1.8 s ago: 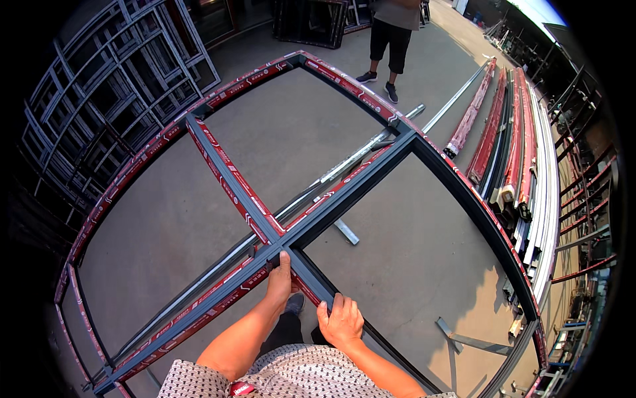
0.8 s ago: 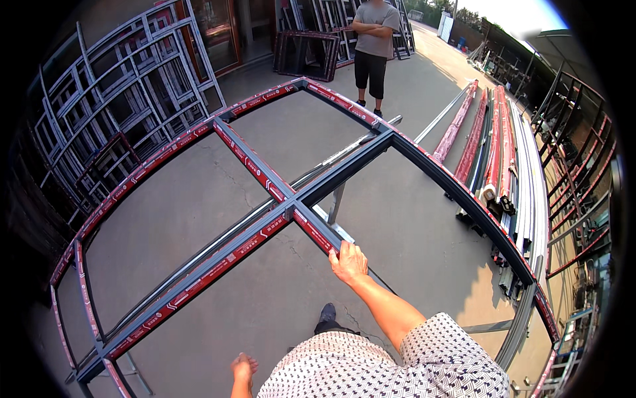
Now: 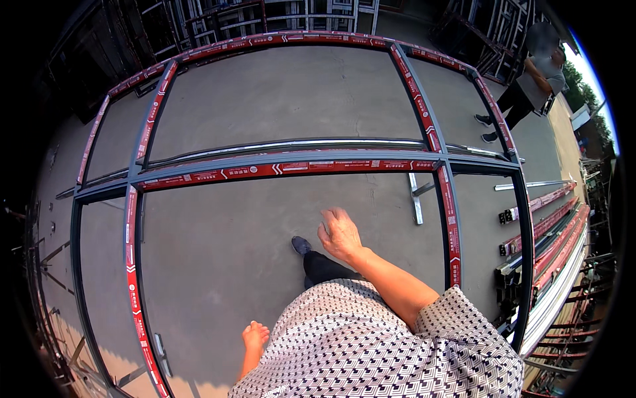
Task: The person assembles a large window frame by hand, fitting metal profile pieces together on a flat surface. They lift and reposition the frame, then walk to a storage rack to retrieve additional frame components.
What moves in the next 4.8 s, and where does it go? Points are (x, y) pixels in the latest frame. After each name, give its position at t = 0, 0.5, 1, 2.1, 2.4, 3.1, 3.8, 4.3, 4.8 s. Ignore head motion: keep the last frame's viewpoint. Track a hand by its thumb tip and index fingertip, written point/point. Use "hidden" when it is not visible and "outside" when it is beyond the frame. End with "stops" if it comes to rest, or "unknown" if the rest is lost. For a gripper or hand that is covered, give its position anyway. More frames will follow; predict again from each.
large dark grey multi-pane window frame with red tape: (288, 167) (244, 170) (242, 169) (223, 171) (224, 172) (229, 172) (236, 172) (243, 171) (248, 170)
left hand: (253, 319)/(260, 324) (227, 301)/(238, 304) (179, 293)/(184, 297) (140, 256)/(134, 266) stops
right hand: (322, 226)/(324, 212) (252, 175)/(249, 159) (218, 167)/(226, 159) (232, 160)/(241, 162) stops

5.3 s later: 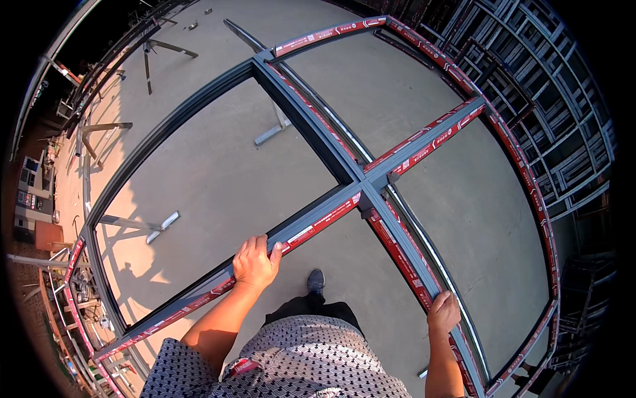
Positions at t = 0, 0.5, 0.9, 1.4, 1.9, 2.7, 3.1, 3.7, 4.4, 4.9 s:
large dark grey multi-pane window frame with red tape: (437, 297) (442, 285) (441, 292) (443, 318) (301, 61) stops
left hand: (277, 245)/(263, 238) (280, 240)/(270, 236) (249, 272)/(233, 254) (254, 271)/(235, 251) (249, 288)/(240, 258) (284, 297)/(280, 293) (285, 285)/(281, 283) (257, 249)/(256, 248) (255, 211)/(253, 210) (261, 205)/(260, 206)
right hand: (446, 292)/(443, 298) (452, 282)/(453, 283) (427, 305)/(444, 295) (319, 359)/(323, 357) (289, 343)/(301, 345) (292, 338)/(302, 336) (305, 326)/(307, 325) (299, 303)/(299, 303) (305, 303)/(303, 308) (265, 237)/(273, 239)

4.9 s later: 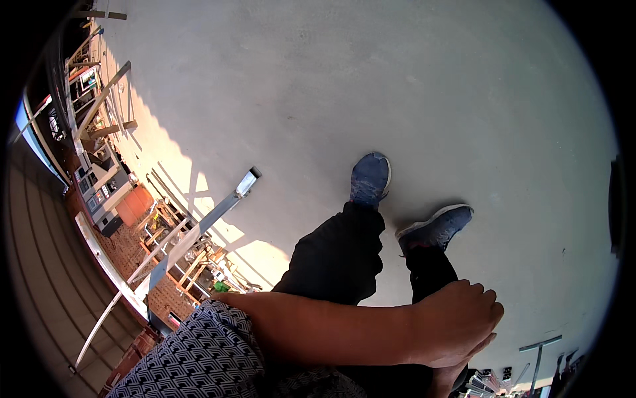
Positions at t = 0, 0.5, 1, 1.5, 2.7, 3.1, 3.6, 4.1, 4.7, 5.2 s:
left hand: (481, 335)/(477, 316) (444, 264)/(438, 234) (320, 141)/(339, 100) outside/(244, 2) unknown
right hand: (458, 319)/(470, 309) (420, 286)/(422, 281) (400, 182)/(400, 187) (317, 115)/(325, 123) unknown

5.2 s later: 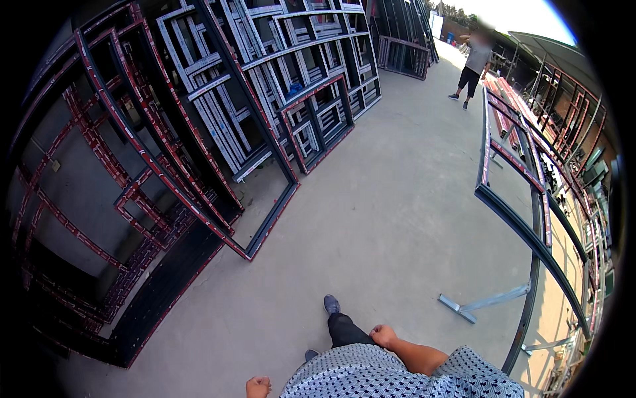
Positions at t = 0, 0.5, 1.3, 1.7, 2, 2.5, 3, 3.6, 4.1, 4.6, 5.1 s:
left hand: (265, 380)/(262, 380) (257, 346)/(255, 346) (230, 234)/(226, 236) (250, 196)/(250, 199) (260, 195)/(259, 199) (264, 200)/(260, 201) (256, 191)/(256, 197) (261, 205)/(267, 210) (263, 198)/(269, 204) (265, 194)/(270, 200) (275, 205)/(278, 212)
right hand: (371, 334)/(372, 336) (334, 250)/(335, 254) (328, 205)/(328, 210) (333, 189)/(333, 193) (345, 160)/(345, 163) (318, 175)/(319, 177) (327, 168)/(327, 171) (318, 171)/(318, 174) (320, 159)/(321, 162) (319, 151)/(321, 154) (315, 147)/(317, 150)

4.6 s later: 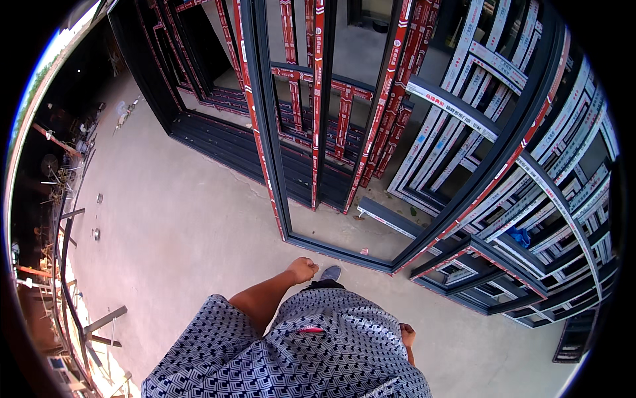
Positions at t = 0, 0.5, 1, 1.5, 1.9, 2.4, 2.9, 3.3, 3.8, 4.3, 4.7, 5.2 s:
left hand: (318, 267)/(312, 274) (295, 288)/(291, 291) (262, 353)/(265, 347) (254, 361)/(257, 358) (248, 342)/(248, 339) (289, 303)/(285, 300) (403, 279)/(394, 275) (454, 278)/(445, 273) (484, 287)/(479, 288) (505, 283)/(504, 273) (510, 282)/(516, 263) (507, 282)/(511, 267)
right hand: (400, 323)/(398, 324) (404, 318)/(402, 319) (403, 317)/(401, 318) (402, 320)/(397, 321) (396, 328)/(391, 329) (401, 347)/(396, 347) (394, 371)/(390, 370) (429, 367)/(425, 365) (447, 380)/(444, 379) (483, 384)/(479, 383) (485, 377)/(481, 377) (499, 368)/(494, 368)

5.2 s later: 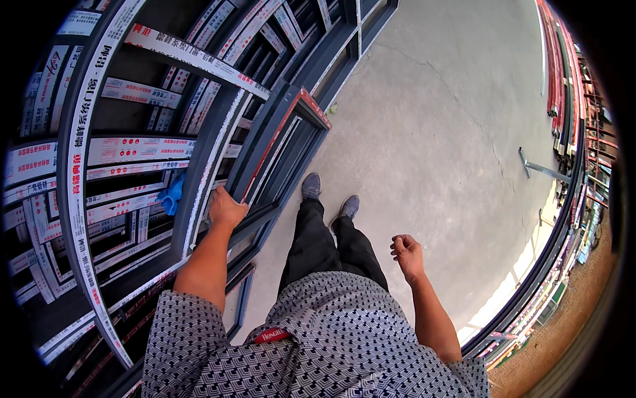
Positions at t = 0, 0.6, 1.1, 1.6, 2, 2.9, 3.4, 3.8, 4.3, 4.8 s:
small dark grey two-pane window frame with red tape: (258, 199) (269, 201) (293, 194) (287, 182) (292, 187) (346, 244) (340, 268) (343, 280) (347, 281) (334, 302)
left hand: (244, 204)/(223, 190) (282, 212)/(258, 202) (293, 202)/(286, 207) (289, 201)/(293, 193) (292, 210)/(289, 214) (392, 253)/(372, 252) (370, 287)/(357, 279) (374, 294)/(360, 290) (370, 308)/(358, 302) (362, 346)/(367, 332)
right hand: (397, 238)/(392, 240) (402, 236)/(397, 239) (400, 241)/(396, 244) (404, 236)/(400, 237) (413, 219)/(408, 220) (389, 231)/(380, 226) (349, 270)/(352, 245) (365, 295)/(358, 268) (358, 296)/(346, 283) (334, 300)/(331, 300)

